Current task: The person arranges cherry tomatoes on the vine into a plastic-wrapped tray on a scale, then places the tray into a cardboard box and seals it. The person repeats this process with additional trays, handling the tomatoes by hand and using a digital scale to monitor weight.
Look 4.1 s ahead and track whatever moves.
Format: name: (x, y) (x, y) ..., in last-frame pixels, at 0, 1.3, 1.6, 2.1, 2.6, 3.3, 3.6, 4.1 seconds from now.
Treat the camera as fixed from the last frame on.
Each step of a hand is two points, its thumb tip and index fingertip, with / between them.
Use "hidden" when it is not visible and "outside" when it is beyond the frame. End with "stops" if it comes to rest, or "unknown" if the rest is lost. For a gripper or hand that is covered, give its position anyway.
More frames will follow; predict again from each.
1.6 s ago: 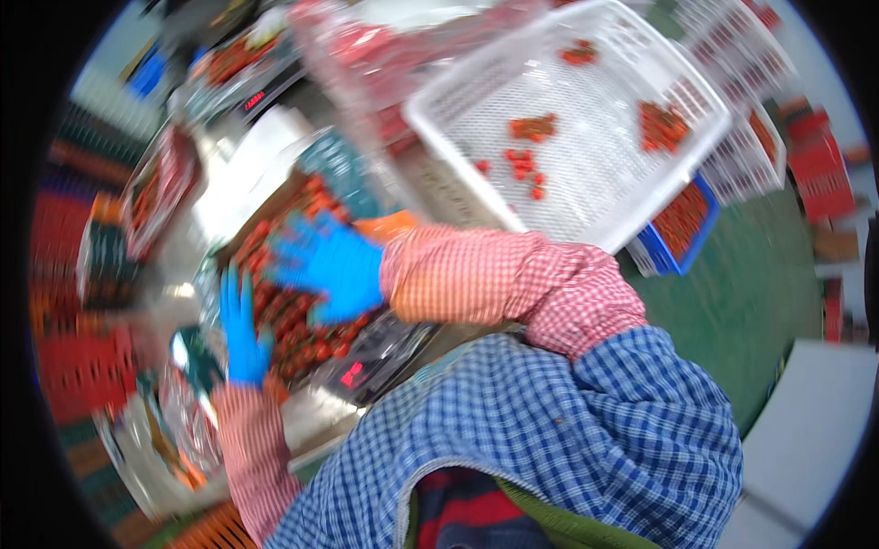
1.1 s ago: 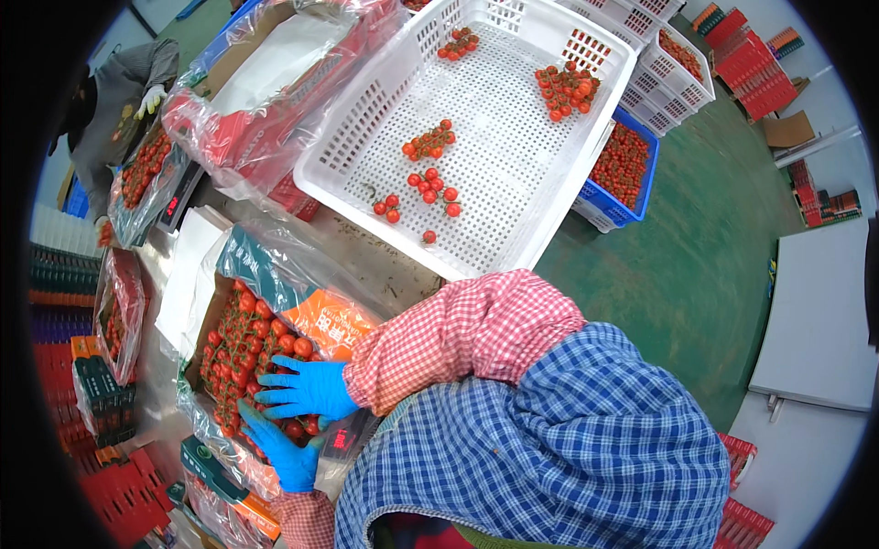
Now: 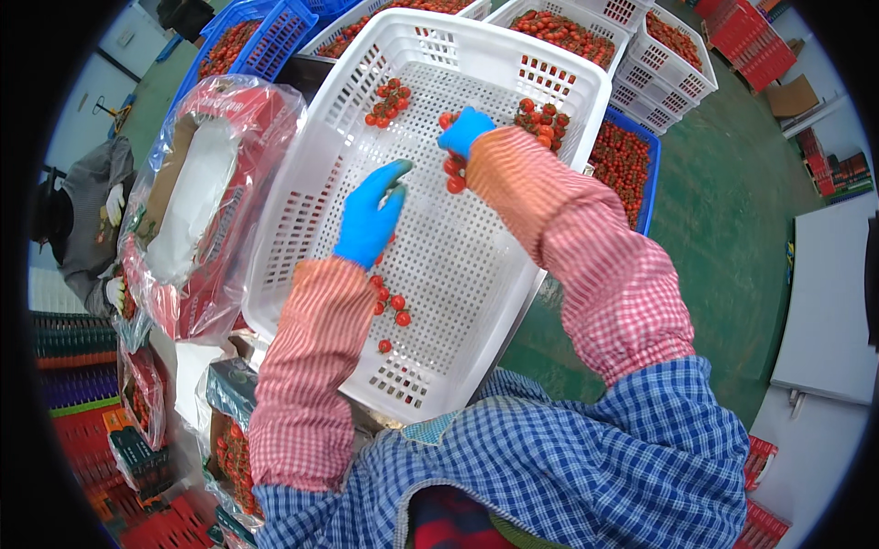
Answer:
long cherry tomato truss: (453, 154) (613, 216) (302, 438) (236, 488) (242, 480) (242, 472) (247, 457) (252, 427)
long cherry tomato truss: (541, 125) (485, 144) (282, 344) (246, 436) (251, 425) (251, 421) stops
left hand: (407, 190)/(411, 163) (464, 136)/(484, 130) (236, 343)/(270, 311) (240, 453)/(221, 433) (249, 456)/(223, 435) (258, 466)/(227, 444) stops
right hand: (447, 133)/(453, 124) (637, 182)/(585, 157) (354, 323)/(332, 298) (239, 437)/(215, 435) (246, 434)/(216, 409) (262, 448)/(230, 439) (269, 437)/(247, 445) (236, 426)/(213, 402)

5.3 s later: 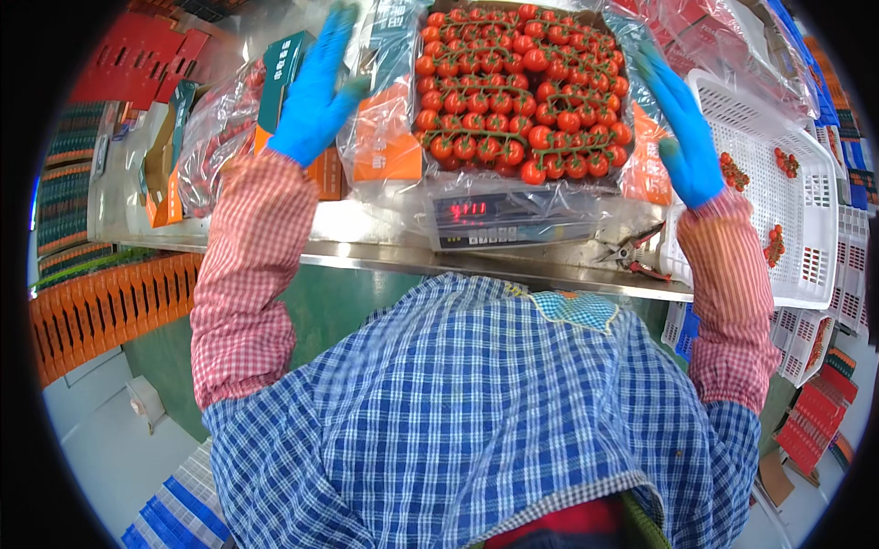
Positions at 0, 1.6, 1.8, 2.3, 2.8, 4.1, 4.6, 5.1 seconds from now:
cherry tomato cluster with green stem: (733, 172) (733, 172) (733, 172) (719, 177) (753, 146) (493, 88) stops
small cherry tomato cluster: (773, 246) (773, 246) (773, 246) (742, 210) (760, 186) (536, 80) (536, 80) (550, 86)
left hand: (367, 81)/(352, 13) (562, 76)/(583, 29) (711, 143)/(725, 115) (713, 185)/(721, 173) (763, 125)/(763, 145) (244, 157)/(233, 134) (315, 102)/(298, 75) (502, 125)/(510, 52)
right hand: (652, 133)/(643, 60) (734, 187)/(744, 159) (766, 227)/(776, 203) (744, 216)/(751, 199) (764, 183)/(749, 161) (671, 115)/(678, 66) (596, 78)/(595, 19) (586, 121)/(585, 71)

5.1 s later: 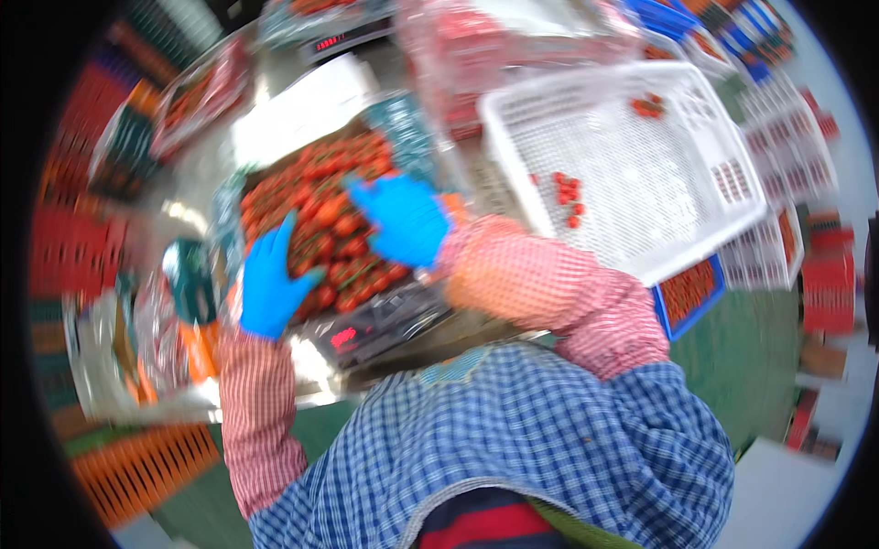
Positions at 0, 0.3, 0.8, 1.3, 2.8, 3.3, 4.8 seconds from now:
cherry tomato cluster with green stem: (310, 240) (292, 236) (368, 144) (276, 194) (316, 212) stops
small cherry tomato cluster: (343, 213) (462, 162) (649, 209) stops
small cherry tomato cluster: (647, 106) (647, 106) (647, 106) (640, 114) (273, 267) (285, 254) (253, 225)
left hand: (317, 271)/(293, 212) (283, 256)/(267, 214) (359, 135)/(378, 122) (291, 214)/(267, 180) (182, 394)/(176, 377) (264, 245)/(230, 240) (259, 248)/(235, 241)
right hand: (379, 229)/(359, 186) (475, 191)/(436, 150) (633, 169)/(634, 147) (644, 102)/(639, 101) (311, 206)/(262, 204) (313, 236)/(277, 226) (257, 247)/(255, 203)

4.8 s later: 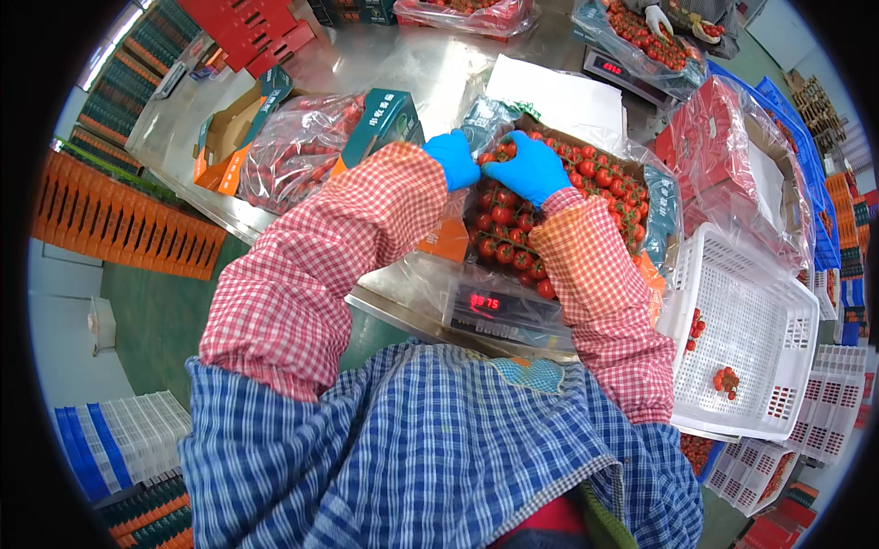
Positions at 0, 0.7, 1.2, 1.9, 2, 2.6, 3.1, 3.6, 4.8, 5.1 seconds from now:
cherry tomato cluster with green stem: (584, 204) (584, 204) (584, 204) (584, 204) (584, 204) (584, 204) (584, 204) (584, 204) (625, 213) (617, 201)
small cherry tomato cluster: (499, 154) (497, 156) (500, 161) (511, 155) (512, 153) (525, 151) (525, 151) hidden hidden hidden
left hand: (475, 172)/(453, 145) (476, 176)/(453, 138) (495, 188)/(452, 131) (494, 161)/(460, 120) (494, 159)/(468, 120) (488, 188)/(495, 160) (624, 256)/(646, 216) (597, 245)/(647, 220) (627, 161)/(662, 184) (616, 170)/(638, 187)
right hand: (487, 173)/(508, 138) (490, 192)/(499, 155) (497, 192)/(502, 146) (497, 199)/(516, 155) (496, 199)/(514, 162) (601, 244)/(650, 206) (670, 268)/(669, 231) (717, 339)/(731, 335) (648, 256)/(674, 237) (612, 385)/(617, 377)

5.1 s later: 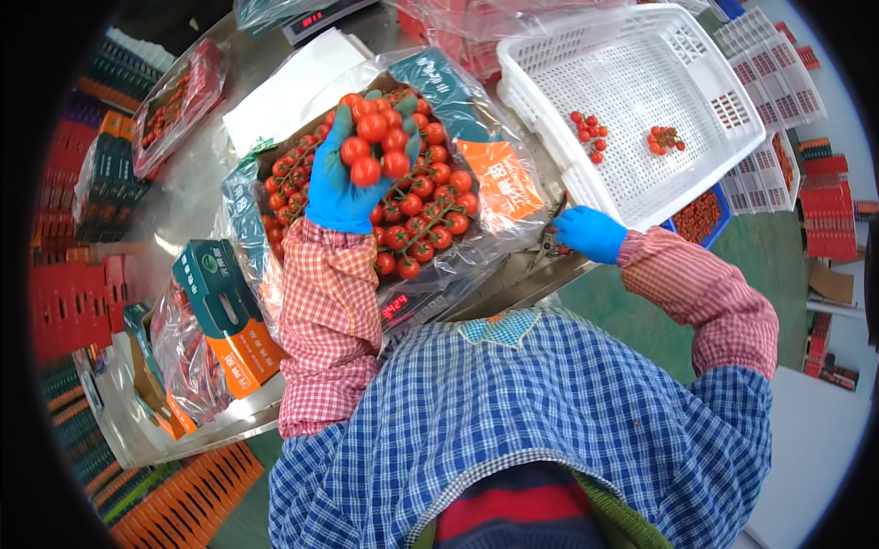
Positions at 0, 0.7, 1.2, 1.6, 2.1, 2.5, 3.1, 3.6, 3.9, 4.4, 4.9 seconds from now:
cherry tomato cluster with green stem: (376, 137) (446, 153) (603, 119) (646, 129) (437, 93) (369, 160) (369, 160) (429, 113) (446, 120) (460, 133) (453, 129)
red-handled pruning shears: (554, 242) (582, 269) (647, 174) (667, 175) (574, 276) (540, 259) (558, 261) stops
left hand: (349, 114)/(385, 99) (416, 132)/(442, 119) (587, 137)/(585, 90) (630, 144)/(626, 107) (433, 98)/(425, 68) (233, 168)/(228, 147) (369, 112)/(347, 94) (448, 104)/(415, 79) (453, 119)/(414, 87) (470, 113)/(428, 94) (459, 132)/(425, 94)
right hand: (568, 247)/(565, 236) (583, 299)/(553, 277) (636, 196)/(637, 207) (653, 193)/(654, 209) (582, 287)/(580, 277) (546, 267)/(557, 254) (532, 123)/(542, 102) (473, 130)/(497, 69) (491, 130)/(505, 72) (488, 128)/(493, 81) (484, 130)/(489, 70)

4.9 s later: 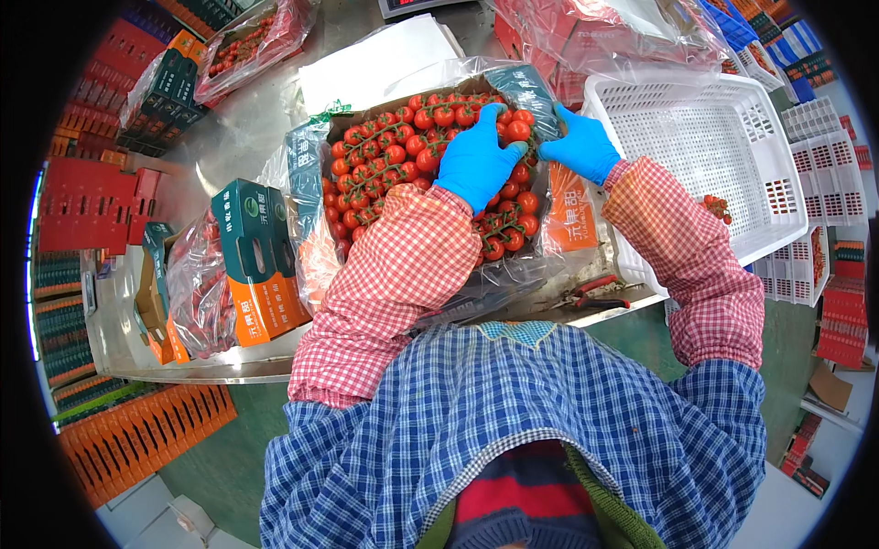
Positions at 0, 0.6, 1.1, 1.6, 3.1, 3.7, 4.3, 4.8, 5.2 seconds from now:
cherry tomato cluster with green stem: (514, 135) (518, 147) (516, 154) (513, 153) (490, 145) (490, 145) (490, 145) hidden hidden
left hand: (518, 146)/(497, 109) (531, 155)/(511, 132) (527, 182)/(505, 121) (515, 181)/(495, 117) (455, 269)/(446, 194) (467, 268)/(482, 214) (456, 254)/(466, 205) (431, 213)/(400, 156) (407, 136)/(398, 102)
right hand: (541, 153)/(555, 105) (534, 149)/(548, 117) (533, 148)/(550, 114) (512, 157)/(548, 102) (477, 223)/(468, 174) (487, 186)/(477, 165) (484, 176)/(478, 164) (466, 217)/(459, 147) (440, 132)/(427, 95)

